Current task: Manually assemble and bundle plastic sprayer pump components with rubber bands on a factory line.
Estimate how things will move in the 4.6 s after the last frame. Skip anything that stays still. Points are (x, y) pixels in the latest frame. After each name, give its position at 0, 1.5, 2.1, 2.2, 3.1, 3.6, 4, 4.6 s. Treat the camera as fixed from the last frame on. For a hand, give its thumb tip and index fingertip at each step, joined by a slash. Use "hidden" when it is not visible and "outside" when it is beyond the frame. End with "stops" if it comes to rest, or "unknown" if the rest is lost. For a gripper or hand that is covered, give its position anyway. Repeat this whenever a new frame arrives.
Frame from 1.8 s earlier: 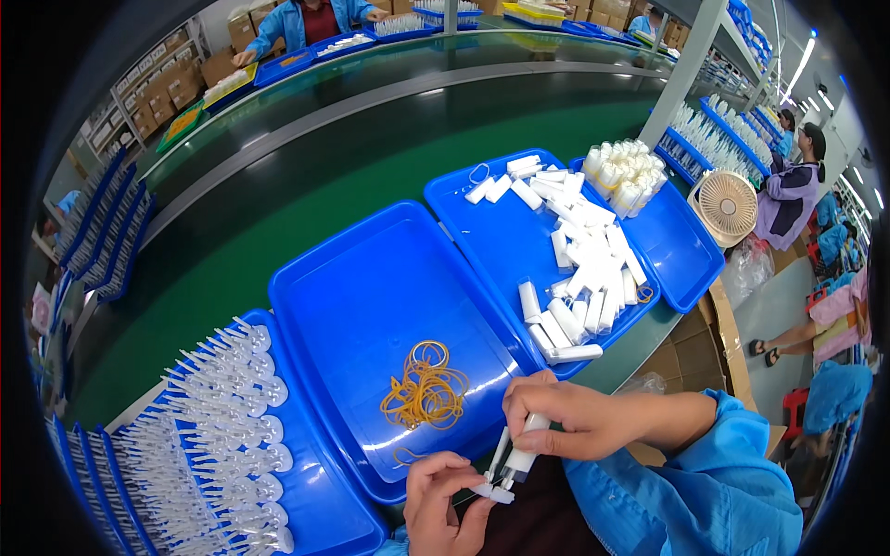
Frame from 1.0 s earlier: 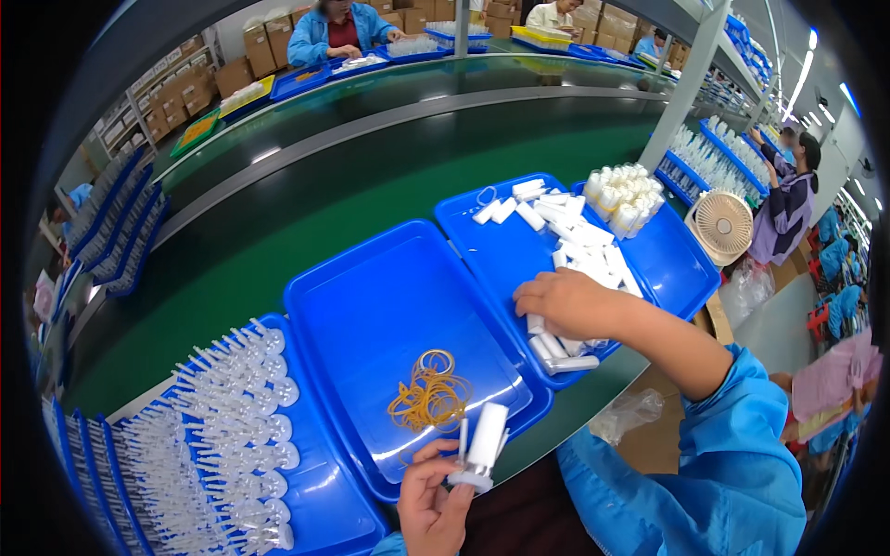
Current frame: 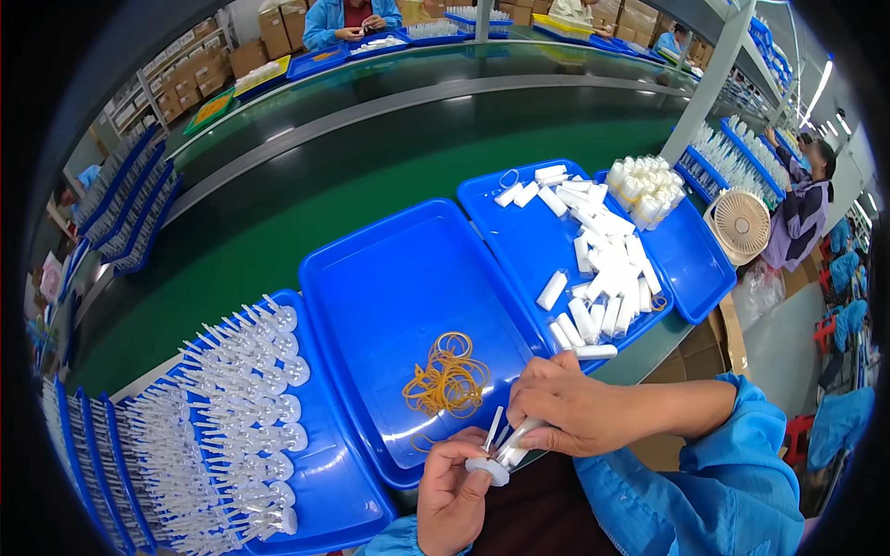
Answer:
white pronged plastic holder assembly: (488, 470) (512, 474) (522, 480) (522, 481) (530, 485) (536, 483) (527, 473) (506, 484)
white plastic wedge tube: hidden (529, 435) (545, 443) (543, 443) (556, 452) (558, 449) hidden hidden
white plastic wedge tube: (552, 289) (552, 334) (549, 388) (546, 388) (556, 398) (558, 407) (550, 432) (520, 439)
left hand: (486, 471)/(479, 451) (517, 484)/(512, 479) (531, 486)/(526, 479) (529, 485)/(527, 477) (531, 490)/(530, 478) (533, 489)/(536, 482) (527, 471)/(509, 452) (513, 480)/(491, 473)
right hand: (523, 447)/(518, 427) (538, 334)/(526, 327) (528, 380)/(513, 378) (525, 385)/(517, 377) (531, 391)/(525, 387) (534, 397)/(529, 398) (534, 435)/(533, 422) (512, 461)/(503, 438)

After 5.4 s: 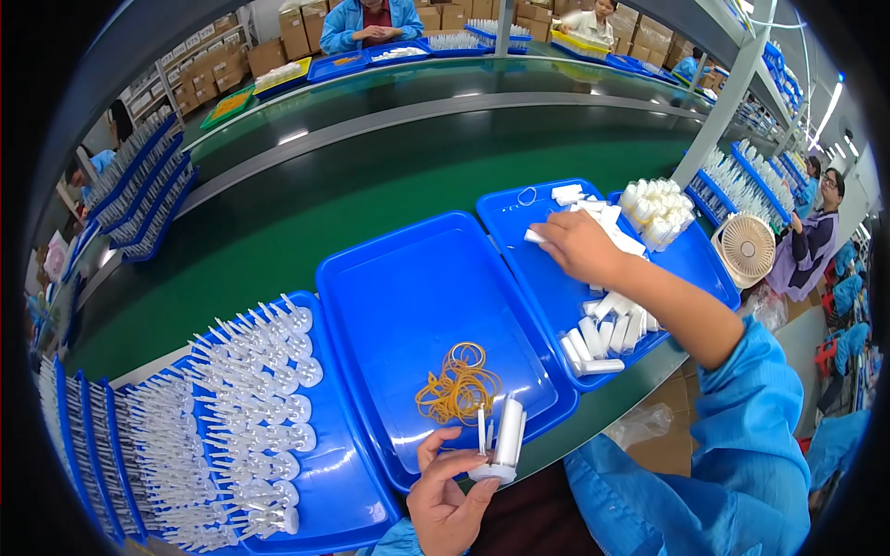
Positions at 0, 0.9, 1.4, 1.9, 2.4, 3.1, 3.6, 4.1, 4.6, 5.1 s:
white pronged plastic holder assembly: (492, 471) (523, 477) (521, 478) (482, 463) (493, 475) (489, 466) (524, 476) (527, 484) (532, 483) (509, 517)
white plastic wedge tube: (509, 432) (546, 450) hidden hidden hidden hidden hidden hidden hidden hidden
white plastic wedge tube: (537, 235) (544, 399) (533, 443) (519, 442) (531, 458) hidden hidden hidden hidden hidden
white plastic wedge tube: hidden (565, 226) (565, 226) (565, 226) (565, 226) (552, 247) (529, 374) (552, 401) (546, 445) hidden
left hand: (494, 478)/(479, 460) (518, 479)/(513, 471) (522, 478)/(503, 459) (473, 474)/(468, 445) (495, 487)/(476, 458) (494, 476)/(485, 467) (522, 490)/(524, 478) (524, 500)/(529, 491) (529, 491)/(477, 487) outside/(517, 449)
right hand: (546, 248)/(536, 235) (542, 390)/(541, 384) (526, 435)/(521, 427) (536, 453)/(516, 432) (549, 470)/(533, 453) (537, 254)/(538, 234) (494, 354)/(493, 363) (526, 402)/(522, 396) (519, 447)/(520, 441) (538, 530)/(523, 521)

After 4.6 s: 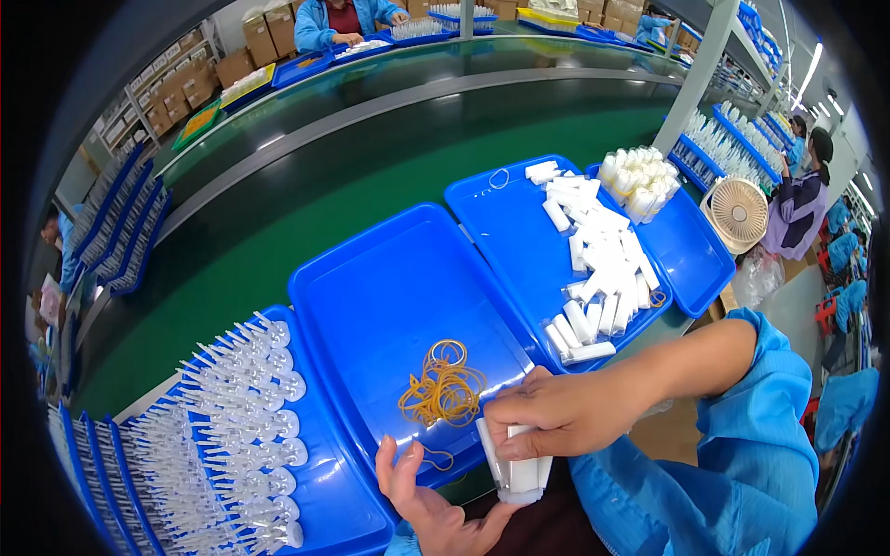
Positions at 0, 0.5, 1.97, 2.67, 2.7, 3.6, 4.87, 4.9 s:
white pronged plastic holder assembly: (520, 489) (497, 526) (471, 502) (500, 483) (502, 478) (495, 452) (516, 471) (518, 470)
yellow rubber band: hidden hidden (511, 430) (506, 453) (513, 473) (497, 455) hidden hidden
left hand: (520, 495)/(455, 503) outside/(504, 453) (515, 507)/(433, 434) (516, 469)/(401, 433) (519, 465)/(413, 427) (469, 428)/(454, 387) (535, 464)/(454, 394) (539, 465)/(457, 394)
right hand: (504, 452)/(506, 444) (528, 539)/(511, 530) (555, 368)/(543, 410) (546, 460)/(495, 427) (539, 475)/(488, 439) (498, 476)/(468, 412) (521, 493)/(503, 455) (523, 495)/(506, 456)

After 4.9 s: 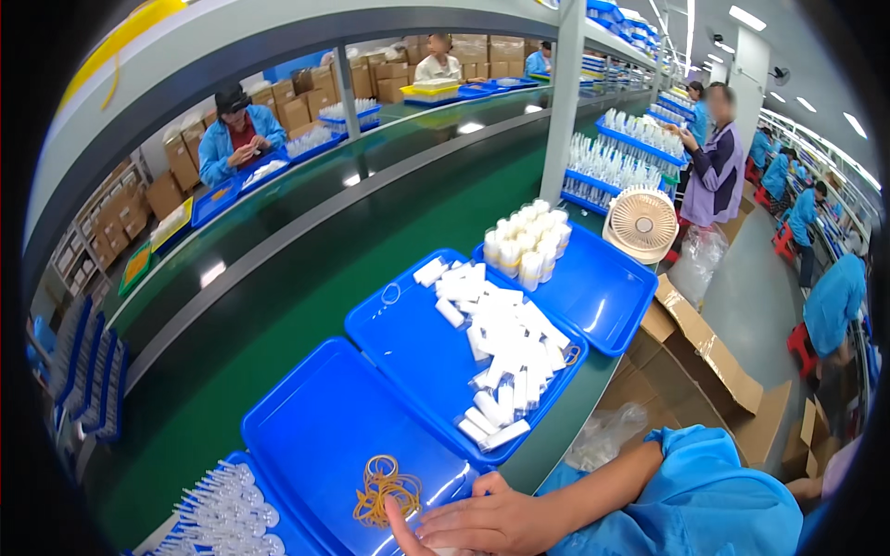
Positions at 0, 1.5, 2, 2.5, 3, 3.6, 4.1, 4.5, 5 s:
white pronged plastic holder assembly: hidden hidden outside outside (465, 550) (480, 545) (474, 551) (442, 550) (469, 543)
white plastic wedge tube: hidden hidden hidden (438, 422) (459, 470) (485, 491) (478, 523) (442, 514) (474, 512)
left hand: (472, 545)/(393, 499) outside outside outside outside/(465, 553) outside outside/(462, 547) outside/(433, 547) (475, 552)/(469, 546)
right hand: outside/(432, 545) (560, 208)/(569, 204) (452, 316)/(449, 309) (441, 423)/(427, 410) (447, 450)/(424, 442) (478, 484)/(476, 478) (473, 524)/(465, 517) (469, 327)/(461, 317) (399, 438)/(437, 452)

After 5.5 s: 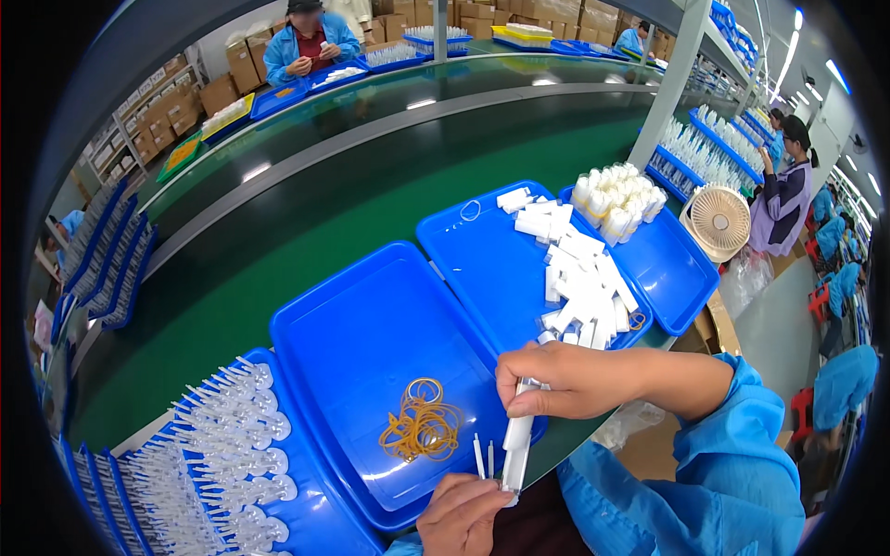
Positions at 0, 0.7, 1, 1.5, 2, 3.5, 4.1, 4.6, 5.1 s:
white pronged plastic holder assembly: (501, 489) (472, 496) (466, 499) (494, 503) (493, 501) (499, 507) (485, 506) (494, 530) (410, 479)
white plastic wedge tube: (521, 418) (476, 464) (476, 465) (508, 470) (511, 477) hidden hidden hidden hidden
white plastic wedge tube: hidden hidden (521, 243) (504, 374) (501, 423) (514, 470) (501, 473) hidden hidden
white plastic wedge tube: hidden hidden hidden hidden hidden (482, 414) (475, 429) (496, 501) hidden
left hand: (498, 498)/(503, 495) (480, 499)/(465, 495) (469, 512)/(453, 494) (494, 511)/(488, 504) (492, 509)/(495, 503) (504, 513)/(498, 507) (492, 514)/(485, 508) (505, 530)/(473, 520) (463, 504)/(443, 496)
right hand: (508, 413)/(510, 400) (490, 226)/(486, 211) (527, 250)/(521, 230) (502, 383)/(479, 368) (500, 427)/(491, 417) (471, 410)/(446, 396) (468, 430)/(468, 416) (489, 506)/(475, 494) (500, 208)/(492, 188)

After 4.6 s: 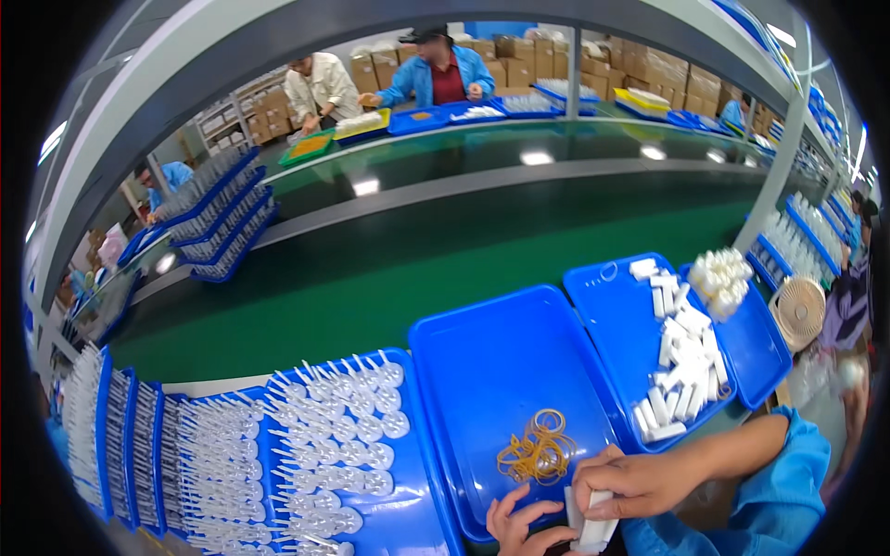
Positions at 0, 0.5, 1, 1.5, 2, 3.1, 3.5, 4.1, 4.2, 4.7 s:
white pronged plastic holder assembly: (587, 545) (520, 493) (522, 489) (534, 500) outside (521, 537) (494, 526) (543, 542) (544, 532) (557, 540)
yellow rubber band: hidden hidden hidden hidden hidden (550, 413) (547, 417) (547, 499) (576, 533) (550, 540)
left hand: (594, 547)/(571, 534) (559, 522)/(548, 511) (536, 515)/(522, 494) (532, 512)/(517, 490) outside/(586, 522) (550, 534)/(541, 528) (527, 519)/(515, 513) (567, 543)/(511, 490) (565, 537)/(482, 477) (559, 539)/(530, 503)
right hand: (592, 521)/(579, 511) (631, 271)/(627, 252) (646, 280)/(637, 272) (644, 293)/(638, 280) outside/(536, 542) (554, 410)/(547, 402) (562, 431)/(562, 425) (625, 491)/(600, 528) outside (588, 547)/(549, 520)

